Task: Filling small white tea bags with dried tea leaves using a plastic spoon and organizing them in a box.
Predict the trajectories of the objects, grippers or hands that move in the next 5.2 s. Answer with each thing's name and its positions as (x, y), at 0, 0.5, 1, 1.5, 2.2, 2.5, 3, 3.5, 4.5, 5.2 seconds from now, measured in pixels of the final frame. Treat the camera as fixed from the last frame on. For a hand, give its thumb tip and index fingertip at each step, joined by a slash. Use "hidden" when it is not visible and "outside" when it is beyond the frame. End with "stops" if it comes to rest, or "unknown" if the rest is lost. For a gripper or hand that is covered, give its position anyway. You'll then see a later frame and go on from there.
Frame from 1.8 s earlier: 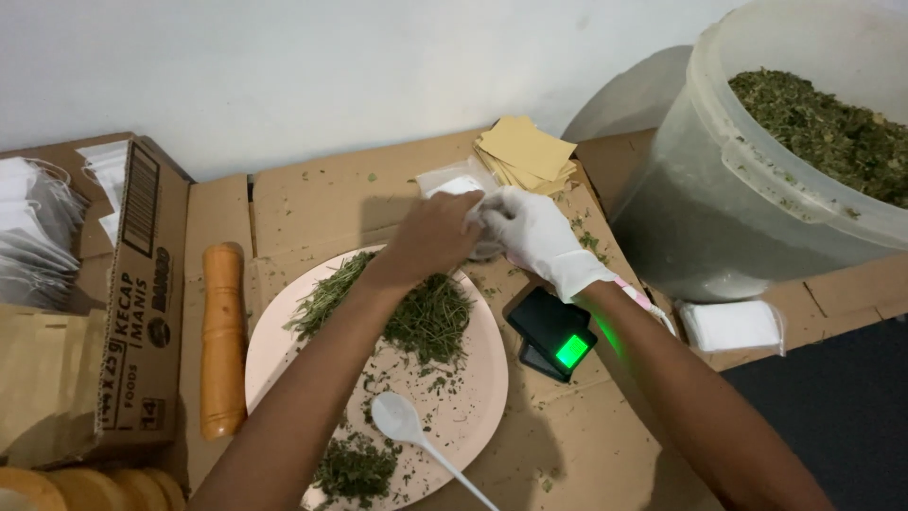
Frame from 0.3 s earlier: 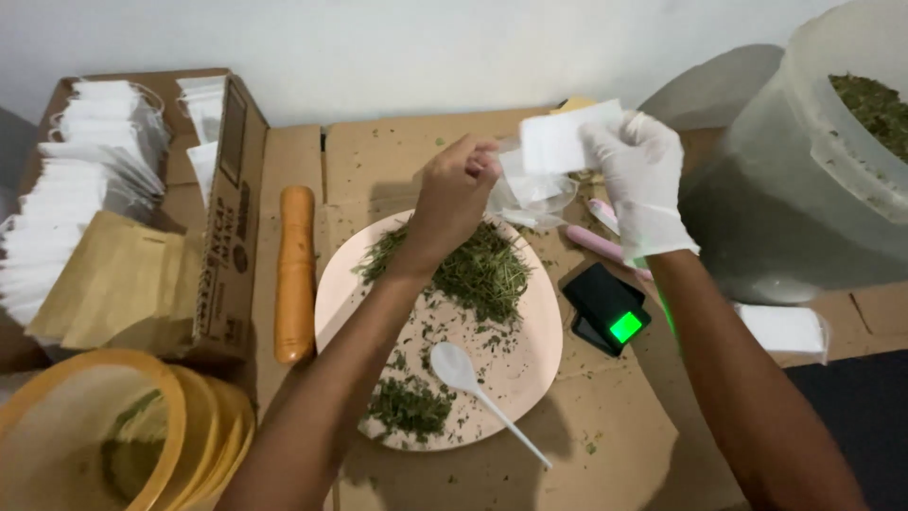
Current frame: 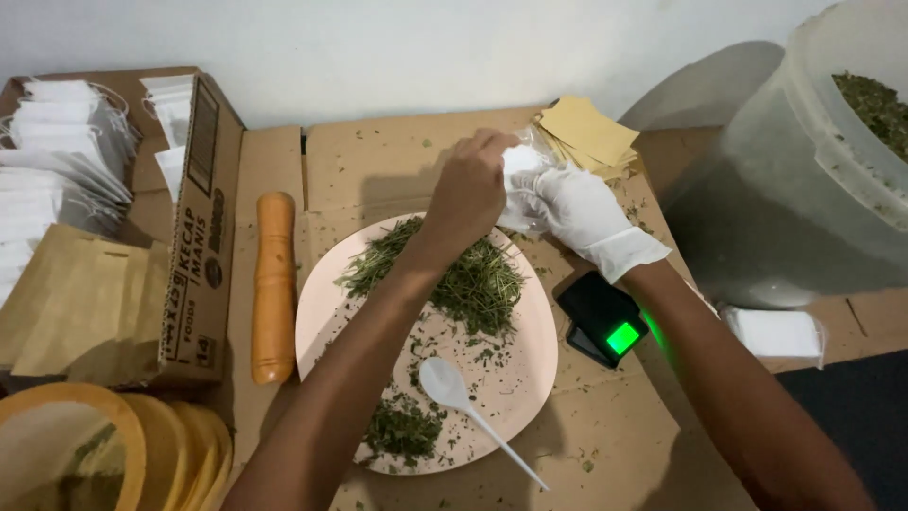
small white tea bag: (526, 165) (581, 167) (423, 251) (416, 277) (429, 309) (423, 305) (415, 311) (423, 318) (450, 339) (449, 337)
left hand: (504, 157)/(523, 146) (509, 199)/(531, 157) (402, 256)/(398, 253) (434, 314)/(437, 292) (429, 319)/(437, 290) (427, 313)/(426, 294) (425, 310)/(429, 292) (421, 307)/(443, 302) (447, 329)/(456, 324) (464, 362)/(457, 311)
right hand: (524, 200)/(532, 197) (601, 151)/(594, 140) (452, 254)/(467, 243) (438, 301)/(429, 282) (427, 312)/(433, 293) (435, 314)/(429, 307) (440, 331)/(433, 311) (423, 352)/(423, 311) (451, 351)/(442, 334) (443, 358)/(441, 347)

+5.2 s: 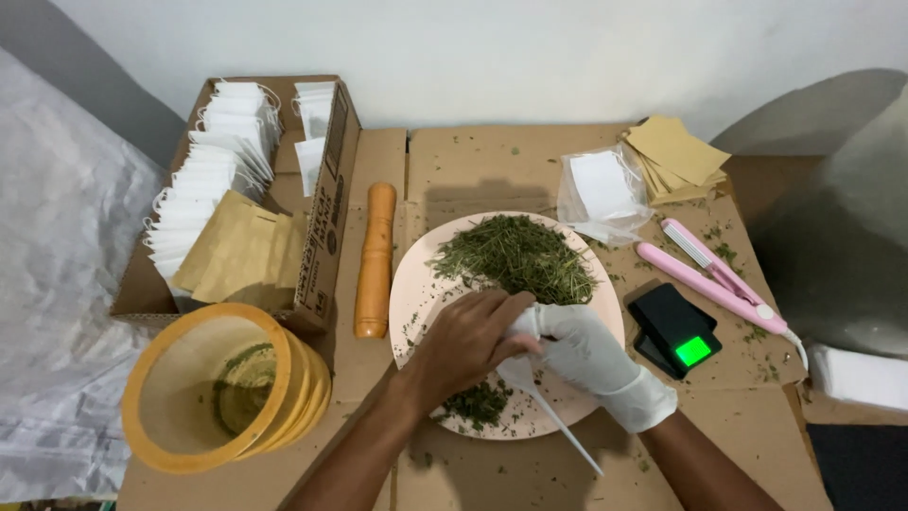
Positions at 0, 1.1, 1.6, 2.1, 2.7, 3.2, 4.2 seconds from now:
small white tea bag: (522, 324) (448, 296) (448, 299) (446, 299) stops
white plastic spoon: (541, 400) (550, 328) (586, 285) (565, 282) (559, 294) (537, 286) (540, 329)
left hand: (537, 345)/(532, 302) (466, 307)/(461, 278) (465, 310)/(462, 279) (466, 310)/(459, 280) (459, 312)/(455, 280) stops
right hand: (513, 344)/(512, 333) (540, 328)/(536, 306) (567, 287)/(565, 292) (545, 288)/(554, 285) (544, 301)/(546, 283) (522, 291)/(521, 274) (534, 352)/(526, 329)

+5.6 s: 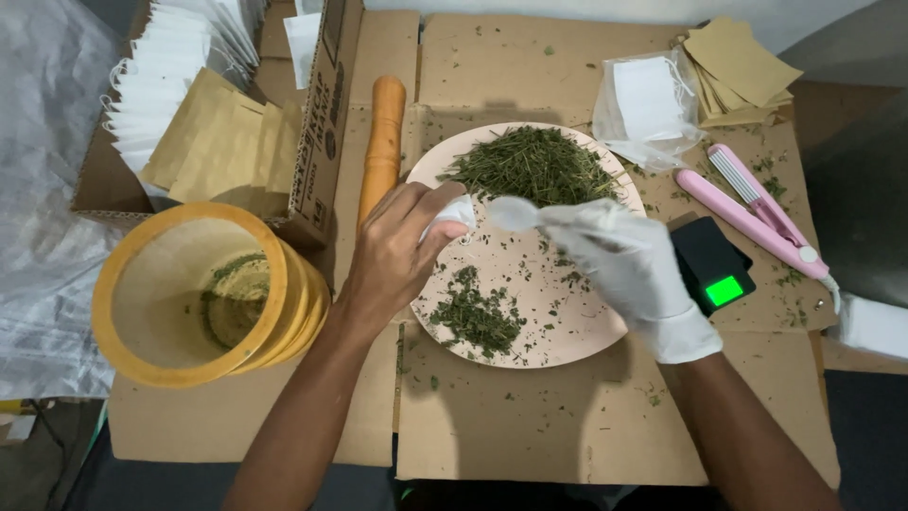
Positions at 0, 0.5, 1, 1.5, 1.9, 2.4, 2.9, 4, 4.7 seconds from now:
white plastic spoon: (559, 223) (498, 265) (543, 261) (561, 290) (569, 283) (536, 292) (520, 288) (567, 267) (537, 260)
left hand: (465, 227)/(459, 193) (451, 213)/(446, 196) (453, 224)/(457, 185) (447, 223)/(452, 184) (449, 224)/(453, 184) (445, 225)/(446, 193) (451, 224)/(458, 183) (456, 228)/(460, 188) (460, 226)/(463, 187)
right hand: (551, 237)/(542, 220) (497, 278)/(472, 261) (536, 282)/(526, 270) (552, 299)/(544, 298) (558, 295)/(545, 288) (534, 305)/(515, 297) (514, 293)/(496, 282) (557, 274)/(550, 264) (534, 267)/(526, 246)

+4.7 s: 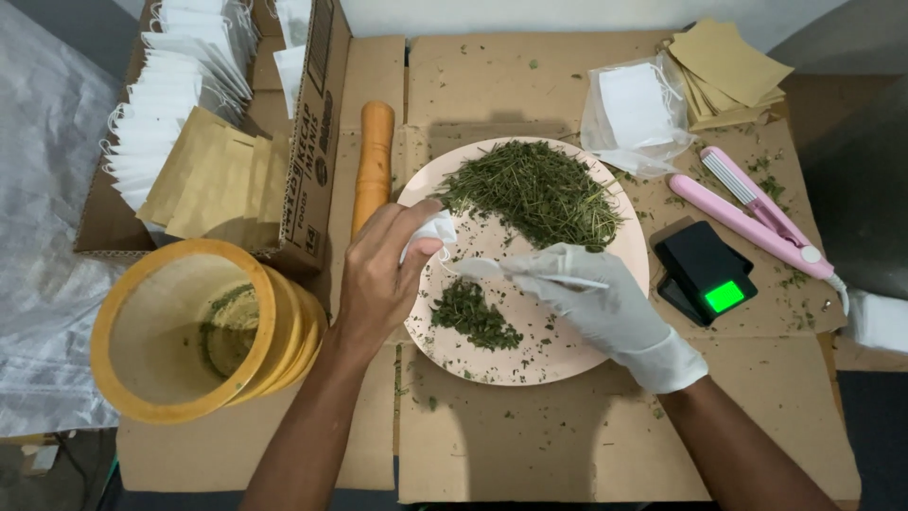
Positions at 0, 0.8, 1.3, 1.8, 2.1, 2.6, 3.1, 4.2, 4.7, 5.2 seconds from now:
white plastic spoon: (524, 274) (554, 268) (552, 260) (525, 303) (529, 289) (529, 298) (520, 296) (522, 287) (542, 282) (529, 286)
right hand: (521, 282)/(512, 261) (532, 277)/(527, 268) (550, 277)/(529, 276) (515, 318)/(502, 299) (525, 294)/(517, 276) (524, 309)/(514, 297) (508, 309)/(500, 285) (513, 299)/(512, 277) (525, 291)/(526, 267) (516, 293)/(516, 277)

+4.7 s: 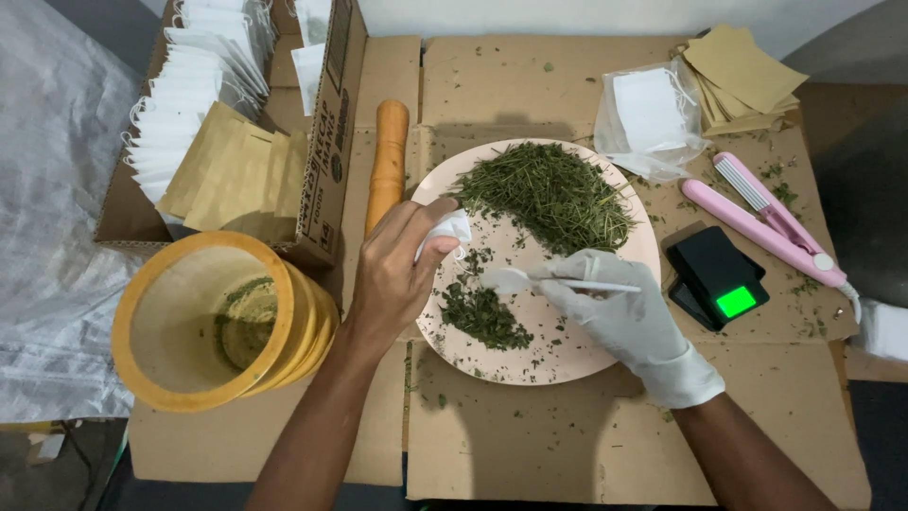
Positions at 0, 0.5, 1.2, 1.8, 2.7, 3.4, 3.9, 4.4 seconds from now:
white plastic spoon: (553, 282) (540, 285) (545, 284) (531, 295) (585, 254) (589, 259) (597, 248) (551, 252)
right hand: (536, 291)/(538, 267) (528, 293)/(528, 276) (535, 295)/(534, 277) (521, 308)/(515, 287) (571, 266)/(570, 251) (560, 257)/(568, 243) (568, 243)/(578, 234) (532, 252)/(533, 244)

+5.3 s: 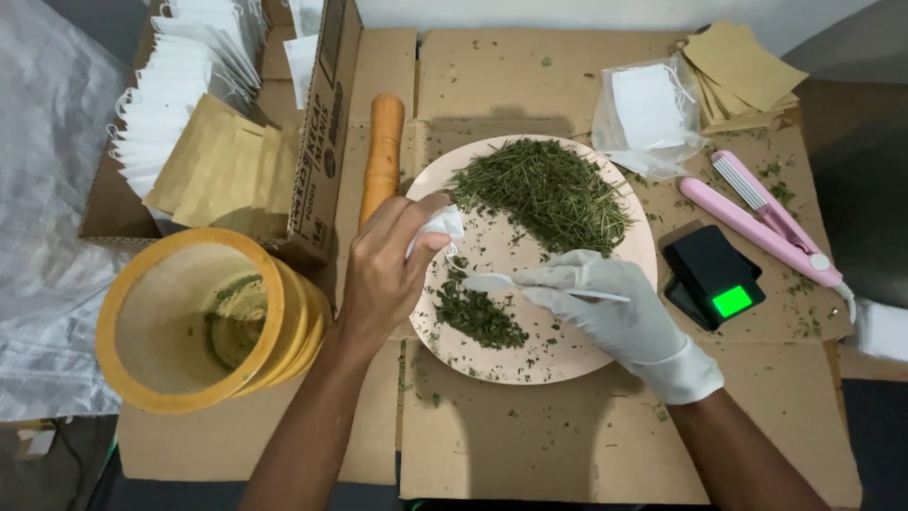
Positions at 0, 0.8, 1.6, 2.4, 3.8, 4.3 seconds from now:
white plastic spoon: (539, 288) (544, 277) (562, 271) (570, 258) (529, 253) (537, 301)
right hand: (529, 294)/(528, 277) (532, 286)/(526, 263) (538, 274)/(539, 247) (541, 266)/(546, 243) (493, 245)/(505, 238) (513, 301)/(513, 297)

